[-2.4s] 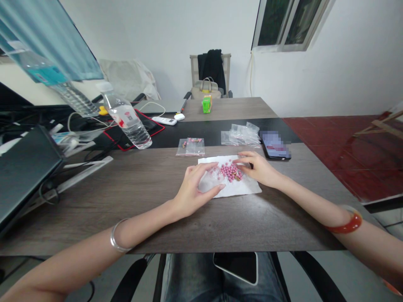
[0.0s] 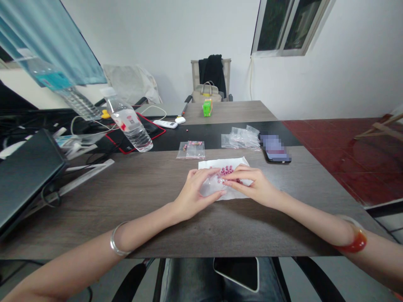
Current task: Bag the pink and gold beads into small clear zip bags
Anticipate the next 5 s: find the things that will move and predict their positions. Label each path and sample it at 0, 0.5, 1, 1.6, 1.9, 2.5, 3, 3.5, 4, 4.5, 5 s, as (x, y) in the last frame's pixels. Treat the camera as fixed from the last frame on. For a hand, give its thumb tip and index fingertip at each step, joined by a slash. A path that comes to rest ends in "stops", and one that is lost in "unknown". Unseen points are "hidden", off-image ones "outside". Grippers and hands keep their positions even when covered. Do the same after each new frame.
small clear zip bag: (212, 185) (210, 183) (210, 183) (211, 184) (211, 184) (208, 182) (210, 185) (211, 184) (210, 181) (197, 170) (208, 177)
left hand: (223, 192)/(221, 172) (222, 189)/(219, 169) (222, 189)/(220, 170) (223, 191)/(220, 171) (222, 191)/(219, 171) (220, 187)/(217, 167) (223, 191)/(220, 170) (222, 190)/(219, 170) (222, 188)/(219, 168) (201, 170)/(202, 155) (218, 184)/(214, 161)
right hand: (228, 184)/(221, 181) (241, 167)/(228, 163) (237, 168)/(234, 169) (231, 174)/(229, 173) (231, 174)/(223, 173) (237, 169)/(226, 168) (236, 169)/(231, 168) (235, 166)/(235, 166) (232, 171)/(224, 168) (238, 173)/(238, 173) (238, 186)/(240, 186)

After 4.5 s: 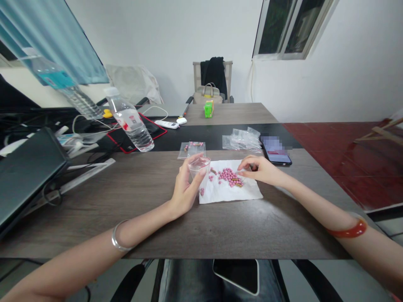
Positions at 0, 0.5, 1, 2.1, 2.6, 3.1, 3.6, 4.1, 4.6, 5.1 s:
small clear zip bag: (198, 170) (209, 177) (213, 187) (222, 185) (224, 186) (224, 189) (225, 197) (226, 203) (228, 201) (223, 189)
left hand: (203, 170)/(203, 155) (219, 184)/(215, 161) (225, 197)/(226, 170) (217, 175)/(216, 165) (218, 174)/(215, 176) (217, 175)/(217, 180) (221, 181)/(221, 184) (222, 184)/(222, 191) (222, 183)/(221, 189) (216, 178)/(215, 184)
right hand: (239, 175)/(239, 174) (239, 187)/(241, 187) (236, 183)/(237, 185) (230, 173)/(230, 176) (231, 172)/(232, 175) (228, 179)/(227, 178) (226, 182)/(226, 186) (225, 185)/(225, 190) (224, 185)/(222, 186) (227, 181)/(222, 183)

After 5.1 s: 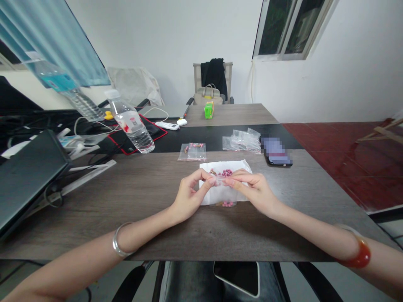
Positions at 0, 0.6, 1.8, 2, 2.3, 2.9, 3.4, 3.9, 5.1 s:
small clear zip bag: (223, 191) hidden (204, 149) (204, 147) (203, 147) (198, 149) stops
small clear zip bag: hidden hidden hidden hidden hidden (231, 143) (231, 143) (231, 136) (216, 191)
left hand: (216, 180)/(215, 186) (213, 161)/(209, 167) (198, 162)/(204, 160) (196, 162)/(203, 160) (197, 156)/(201, 153) (197, 158)/(200, 148) (196, 154)/(197, 144) (205, 156)/(201, 133) (231, 208)/(227, 171)
right hand: (227, 183)/(222, 184) (227, 163)/(215, 160) (212, 160)/(204, 161) unknown

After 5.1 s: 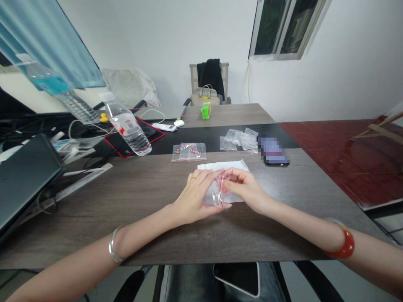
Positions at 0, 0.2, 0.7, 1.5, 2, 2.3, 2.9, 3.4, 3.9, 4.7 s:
small clear zip bag: (214, 192) (215, 193) (212, 188) (208, 182) (210, 185) (211, 186) (213, 190) (211, 184) stops
left hand: (230, 209)/(225, 172) (229, 211)/(225, 173) (225, 199)/(219, 172) (223, 191)/(212, 165) (225, 196)/(215, 176) (224, 197)/(217, 176) (226, 203)/(221, 179) (225, 195)/(217, 176) (222, 190)/(212, 171) (225, 194)/(217, 175)
right hand: (218, 185)/(222, 182) (219, 183)/(224, 183) (220, 188)/(216, 189) (237, 186)/(238, 182) (241, 185)/(240, 186) (238, 186)/(241, 185) (228, 188)/(226, 187) (232, 178)/(225, 175) (230, 189)/(228, 188) (227, 187)/(228, 189)

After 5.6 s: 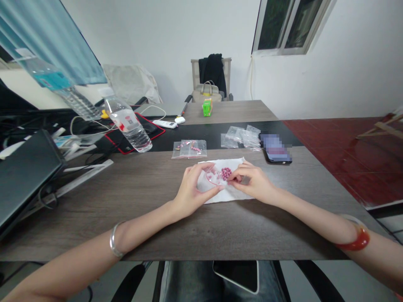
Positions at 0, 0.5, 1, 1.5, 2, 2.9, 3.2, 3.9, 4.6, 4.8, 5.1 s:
left hand: (222, 187)/(215, 168) (222, 187)/(215, 168) (225, 195)/(221, 173) (220, 185)/(214, 164) (218, 185)/(212, 164) (221, 186)/(217, 168) (213, 177)/(212, 162) (222, 192)/(222, 174) (220, 183)/(215, 165) (219, 179)/(213, 163) (222, 184)/(214, 165)
right hand: (229, 181)/(229, 183) (230, 184)/(228, 185) (229, 179)/(227, 180) (233, 177)/(230, 178) (232, 184)/(232, 184) (232, 176)/(228, 177) (235, 179)/(235, 182) (235, 172)/(234, 173) (237, 172)/(235, 174) (237, 179)/(236, 178) (237, 181)/(237, 181)

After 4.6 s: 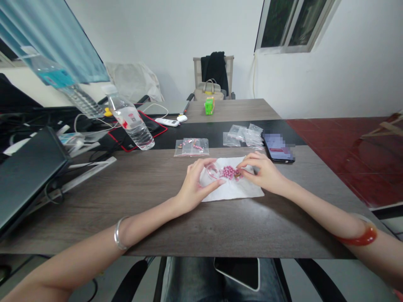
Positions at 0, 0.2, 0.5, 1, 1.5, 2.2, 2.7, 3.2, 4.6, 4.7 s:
small clear zip bag: (210, 174) (209, 173) (211, 174) (211, 176) (212, 174) (210, 175) (214, 178) (218, 184) (221, 185) (226, 184)
left hand: (223, 181)/(217, 163) (221, 177)/(215, 161) (224, 182)/(217, 163) (225, 183)/(219, 165) (224, 182)/(219, 164) (223, 182)/(218, 164) (226, 187)/(221, 166) (229, 196)/(228, 173) (225, 182)/(217, 167) (222, 175)/(216, 169)
right hand: (239, 170)/(237, 172) (239, 177)/(238, 177) (239, 180)/(239, 179) (235, 181)/(237, 181) (233, 179)/(235, 178) (238, 182)/(240, 182) (237, 177)/(238, 178) (228, 183)/(227, 183) (229, 175)/(231, 183) (231, 172)/(234, 180)

